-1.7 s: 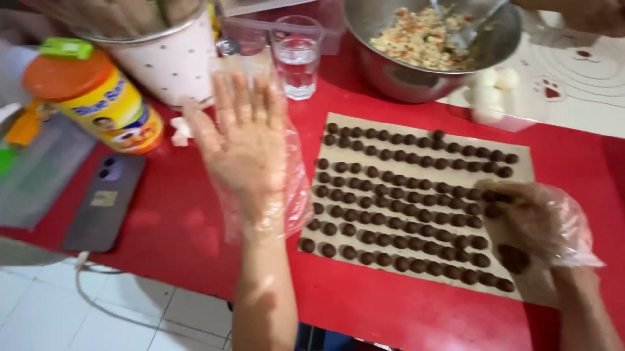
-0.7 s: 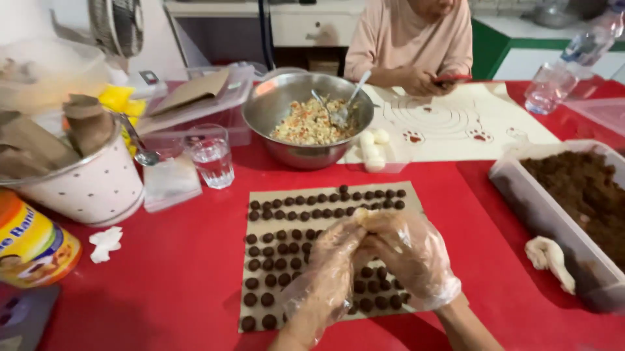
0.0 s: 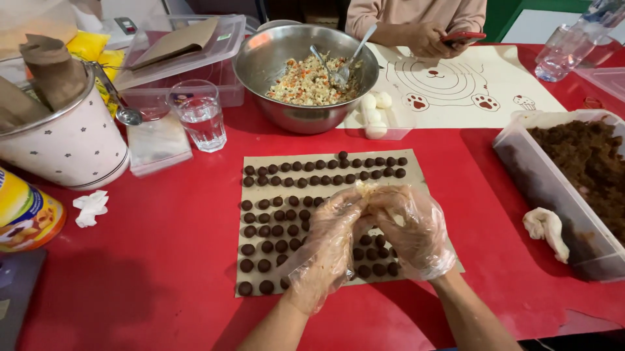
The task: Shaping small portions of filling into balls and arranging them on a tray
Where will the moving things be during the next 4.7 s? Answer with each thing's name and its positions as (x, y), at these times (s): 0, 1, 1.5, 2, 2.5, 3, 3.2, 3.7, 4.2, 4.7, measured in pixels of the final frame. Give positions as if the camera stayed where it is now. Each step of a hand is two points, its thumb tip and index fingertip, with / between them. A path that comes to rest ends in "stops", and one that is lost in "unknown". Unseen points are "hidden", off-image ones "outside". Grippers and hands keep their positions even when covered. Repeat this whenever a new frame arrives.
brown filling ball: hidden (378, 205) (379, 206) hidden hidden hidden hidden (297, 207) (303, 207) (307, 207)
left hand: (367, 198)/(367, 188) (375, 203)/(376, 195) (375, 203)/(374, 197) (336, 185)/(353, 185) (286, 177)/(331, 152) (284, 156)/(328, 138) (279, 158)/(327, 138) (271, 165)/(316, 143) (273, 167)/(319, 143) (273, 165)/(321, 145)
right hand: (372, 206)/(367, 202) (435, 238)/(432, 233) (420, 221)/(416, 210) (352, 210)/(344, 192) (328, 268)/(306, 208) (327, 263)/(312, 207) (316, 258)/(302, 189) (323, 248)/(308, 193) (307, 261)/(292, 201) (332, 232)/(317, 185)

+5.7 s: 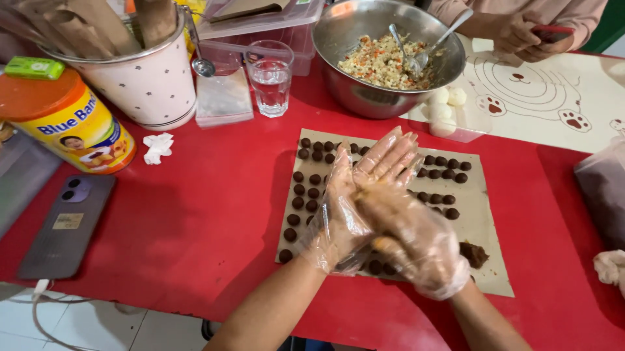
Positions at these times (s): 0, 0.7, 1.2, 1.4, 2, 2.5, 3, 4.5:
small pinch of brown filling: hidden hidden hidden (497, 252) (467, 208) hidden hidden hidden
left hand: (341, 144)/(393, 135) (360, 150)/(414, 145) (362, 150)/(414, 146) (363, 149)/(415, 146) (361, 153)/(413, 148) (356, 152)/(408, 146) (348, 151)/(404, 142) (330, 137)/(391, 127)
right hand: (364, 236)/(357, 189) (498, 237)/(501, 232) (490, 257)/(487, 247) (500, 260)/(491, 255) (477, 214)/(473, 208) (378, 211)/(376, 200) (371, 206)/(367, 188) (354, 218)/(343, 186)

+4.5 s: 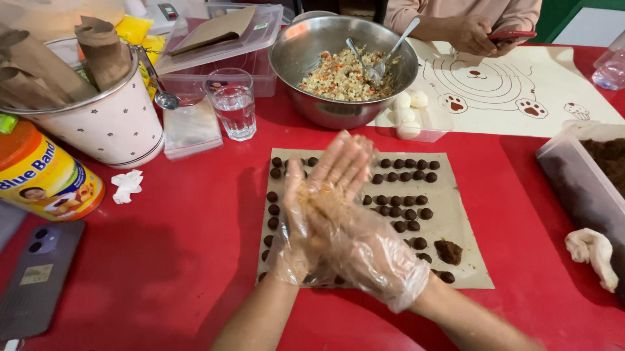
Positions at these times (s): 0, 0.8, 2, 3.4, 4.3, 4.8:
left hand: (291, 157)/(346, 141) (284, 159)/(337, 131) (265, 158)/(320, 125) (276, 160)/(325, 138) (269, 158)/(320, 131) (277, 156)/(332, 133)
right hand: (322, 235)/(307, 204) (309, 248)/(299, 187) (305, 248)/(296, 194) (313, 232)/(303, 171) (300, 264)/(284, 202) (338, 203)/(321, 175)

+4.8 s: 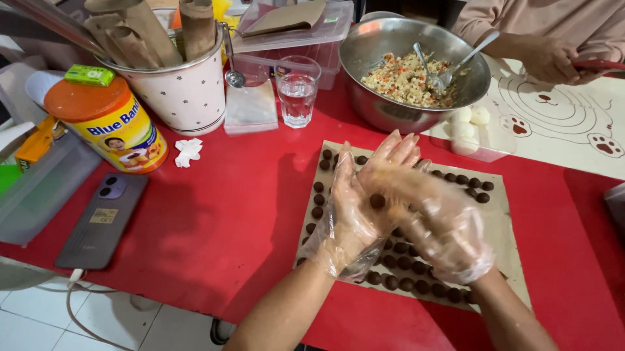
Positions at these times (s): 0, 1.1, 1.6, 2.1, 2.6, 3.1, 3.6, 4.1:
brown filling ball: (377, 201) (373, 200) (372, 197) (371, 195) (374, 199) (375, 208) (493, 199) (489, 220)
left hand: (344, 148)/(401, 135) (336, 148)/(389, 129) (327, 148)/(382, 124) (342, 146)/(394, 133) (337, 148)/(390, 132) (334, 148)/(385, 131) (339, 143)/(387, 123) (332, 138)/(375, 117)
right hand: (406, 204)/(388, 174) (372, 227)/(364, 179) (355, 249)/(360, 180) (406, 193)/(401, 156) (375, 206)/(363, 173) (365, 217)/(365, 185) (498, 215)/(496, 194) (505, 222)/(489, 207)

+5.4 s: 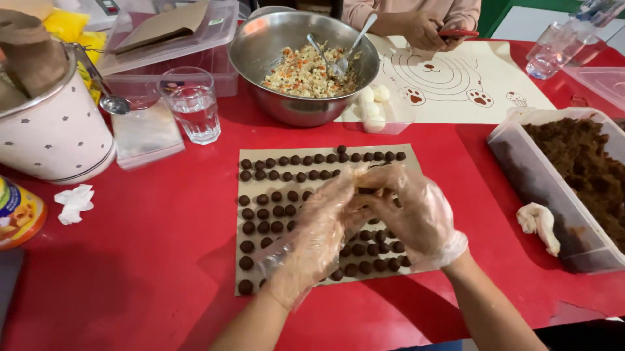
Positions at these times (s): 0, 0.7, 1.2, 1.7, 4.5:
left hand: (352, 173)/(367, 167) (359, 195)/(365, 183) (363, 195)/(368, 181) (367, 198)/(372, 186) (278, 166)/(321, 149)
right hand: (362, 197)/(361, 178) (361, 196)/(356, 185) (374, 192)/(369, 185) (432, 207)/(426, 199) (304, 231)/(292, 217)

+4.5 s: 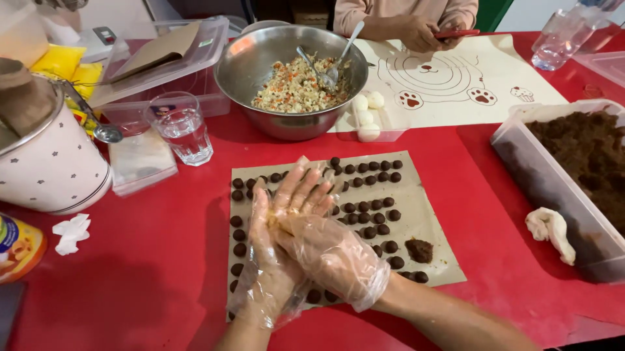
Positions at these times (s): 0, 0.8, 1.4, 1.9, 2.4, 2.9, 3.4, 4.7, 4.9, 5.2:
left hand: (257, 187)/(303, 165) (219, 186)/(268, 153) (209, 185)/(259, 147) (229, 185)/(282, 151) (212, 186)/(262, 148) (220, 186)/(269, 151) (215, 183)/(264, 148) (216, 183)/(266, 147) (217, 184)/(268, 149) (206, 186)/(257, 148)
right hand: (291, 250)/(278, 237) (272, 261)/(247, 230) (260, 294)/(247, 215) (255, 277)/(242, 207) (262, 295)/(238, 235) (263, 279)/(240, 214) (278, 254)/(257, 199) (263, 279)/(245, 217) (260, 296)/(239, 222) (253, 303)/(228, 226)

